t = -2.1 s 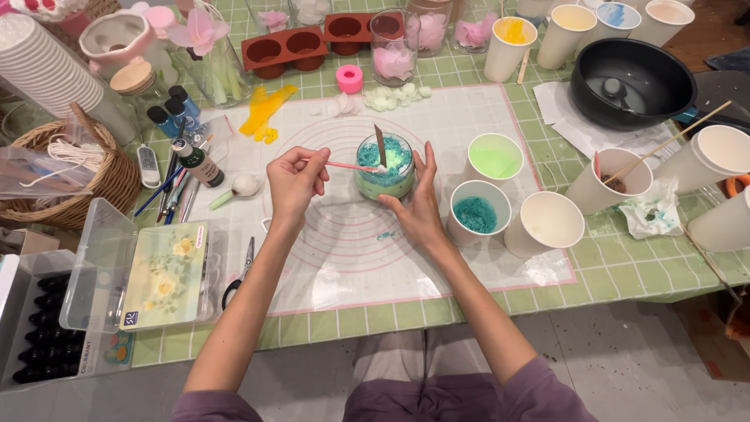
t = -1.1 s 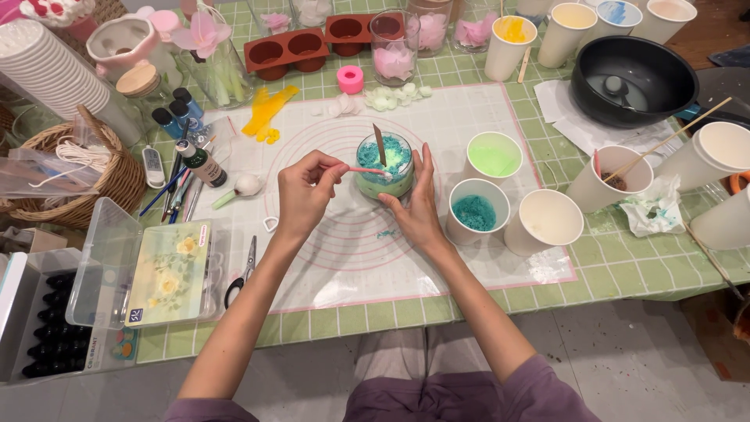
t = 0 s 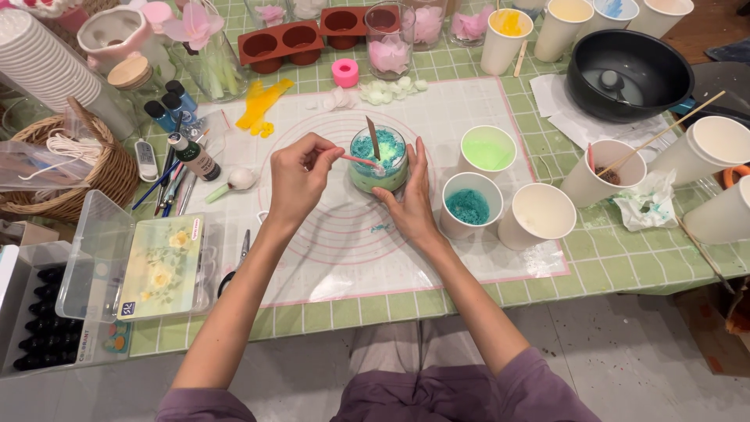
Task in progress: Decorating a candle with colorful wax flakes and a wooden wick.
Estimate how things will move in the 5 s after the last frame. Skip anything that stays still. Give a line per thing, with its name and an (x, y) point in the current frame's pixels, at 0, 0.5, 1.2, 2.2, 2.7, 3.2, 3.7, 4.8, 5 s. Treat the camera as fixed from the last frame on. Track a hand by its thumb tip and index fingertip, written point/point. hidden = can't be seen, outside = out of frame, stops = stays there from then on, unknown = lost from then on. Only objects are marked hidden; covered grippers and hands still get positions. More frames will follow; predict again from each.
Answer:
left hand: (338, 150)/(336, 153) (336, 140)/(333, 145) (331, 135)/(327, 143) (334, 141)/(329, 149) (332, 137)/(327, 145) (335, 133)/(330, 142) (340, 136)/(334, 143) stops
right hand: (372, 191)/(422, 138) (373, 191)/(422, 138) (387, 163)/(411, 141) (405, 190)/(414, 165) (390, 190)/(378, 176) (401, 188)/(398, 168) (403, 190)/(410, 165) (402, 194)/(415, 165) (401, 205)/(418, 171)

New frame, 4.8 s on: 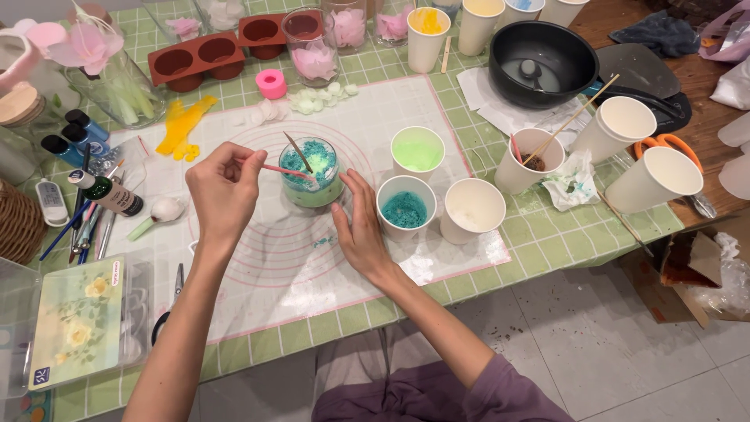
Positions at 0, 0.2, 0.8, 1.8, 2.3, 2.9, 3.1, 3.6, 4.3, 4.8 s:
thin pink stirring spoon: (282, 170) (283, 172) (279, 174) (478, 228) (463, 204) (460, 214) (448, 206) (301, 181) (271, 181) (271, 182)
left hand: (263, 153)/(256, 160) (263, 154)/(257, 161) (261, 156)/(255, 162) (470, 245)/(472, 232) (466, 224)/(460, 212) (444, 211)/(445, 213) (414, 200)/(417, 204) (259, 180)/(265, 184) (238, 178)/(242, 181) (248, 185)/(250, 185)
right hand: (335, 206)/(345, 175) (334, 218)/(347, 181) (465, 250)/(495, 228) (467, 219)/(502, 183) (459, 216)/(507, 188) (457, 217)/(502, 182) (453, 225)/(495, 185) (452, 231)/(483, 189) (374, 300)/(385, 258) (296, 228)/(345, 164)

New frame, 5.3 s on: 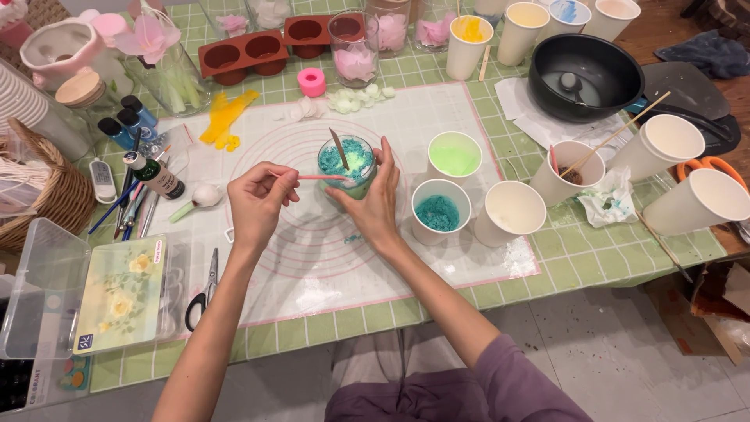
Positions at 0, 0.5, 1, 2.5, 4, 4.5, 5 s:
thin pink stirring spoon: (319, 177) (318, 171) (326, 168) (323, 164) (326, 168) (318, 166) (303, 162)
left hand: (292, 173)/(293, 173) (292, 163)/(294, 165) (302, 161)/(304, 163) (298, 157)/(300, 160) (300, 155)/(302, 161) (289, 156)/(292, 162) (270, 154)/(276, 160)
right hand: (327, 193)/(387, 139) (330, 191)/(387, 134) (330, 189)/(386, 135) (338, 192)/(392, 140) (346, 214)/(395, 161) (347, 213)/(387, 160) (352, 202)/(370, 154)

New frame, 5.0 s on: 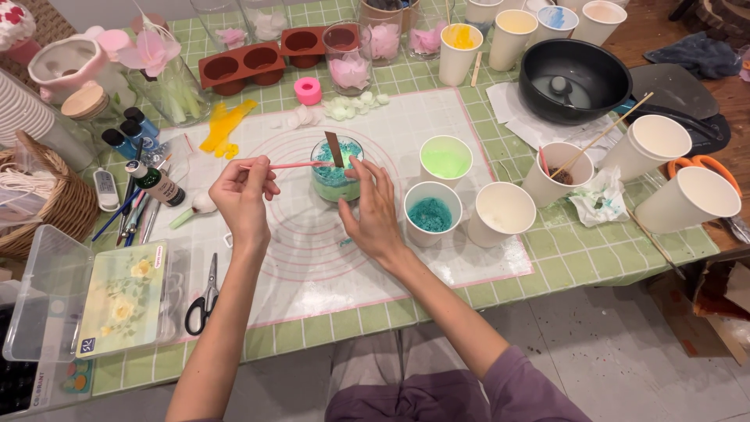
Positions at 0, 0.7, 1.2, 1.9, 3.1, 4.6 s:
thin pink stirring spoon: (293, 165) (281, 164) (290, 165) (396, 172) (521, 234) (381, 156)
paper cup of white wax: (502, 213) (502, 213) (502, 213) (502, 213) (526, 231) (516, 212)
left hand: (261, 159)/(266, 164) (246, 161)/(252, 165) (254, 161)/(260, 166) (369, 164)/(372, 169) (517, 247)/(513, 244) (340, 154)/(345, 160)
right hand: (341, 203)/(356, 156) (316, 188)/(378, 138) (318, 192)/(379, 135) (490, 251)/(555, 217) (501, 238)/(558, 208) (498, 240)/(551, 190)

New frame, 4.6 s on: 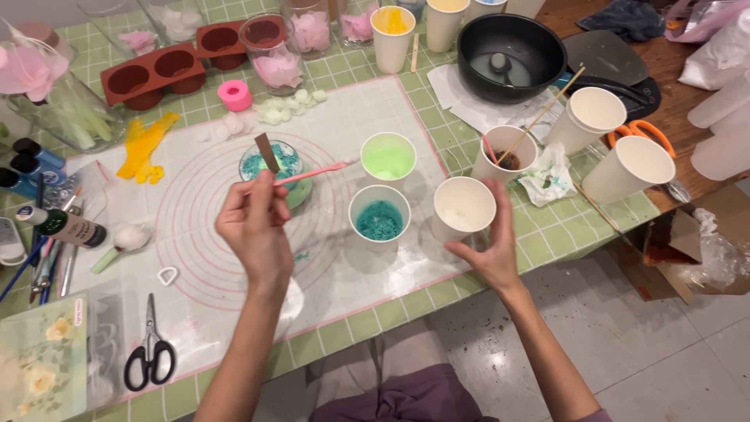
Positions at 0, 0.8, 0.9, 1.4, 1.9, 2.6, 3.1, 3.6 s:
thin pink stirring spoon: (311, 173) (225, 189) (225, 191) (231, 193) (233, 192) (232, 191) stops
glass candle with teal wax flakes and wooden wick: (277, 171) (277, 171) (277, 171) (264, 180) stops
left hand: (263, 178)/(270, 183) (187, 190)/(195, 194) (187, 189)/(194, 193) (196, 193)/(200, 196) (203, 197)/(206, 198) (199, 195)/(203, 195) stops
right hand: (447, 243)/(494, 184) (274, 280)/(302, 204) (265, 261)/(305, 189) (264, 221)/(306, 158) (268, 220)/(307, 156) stops

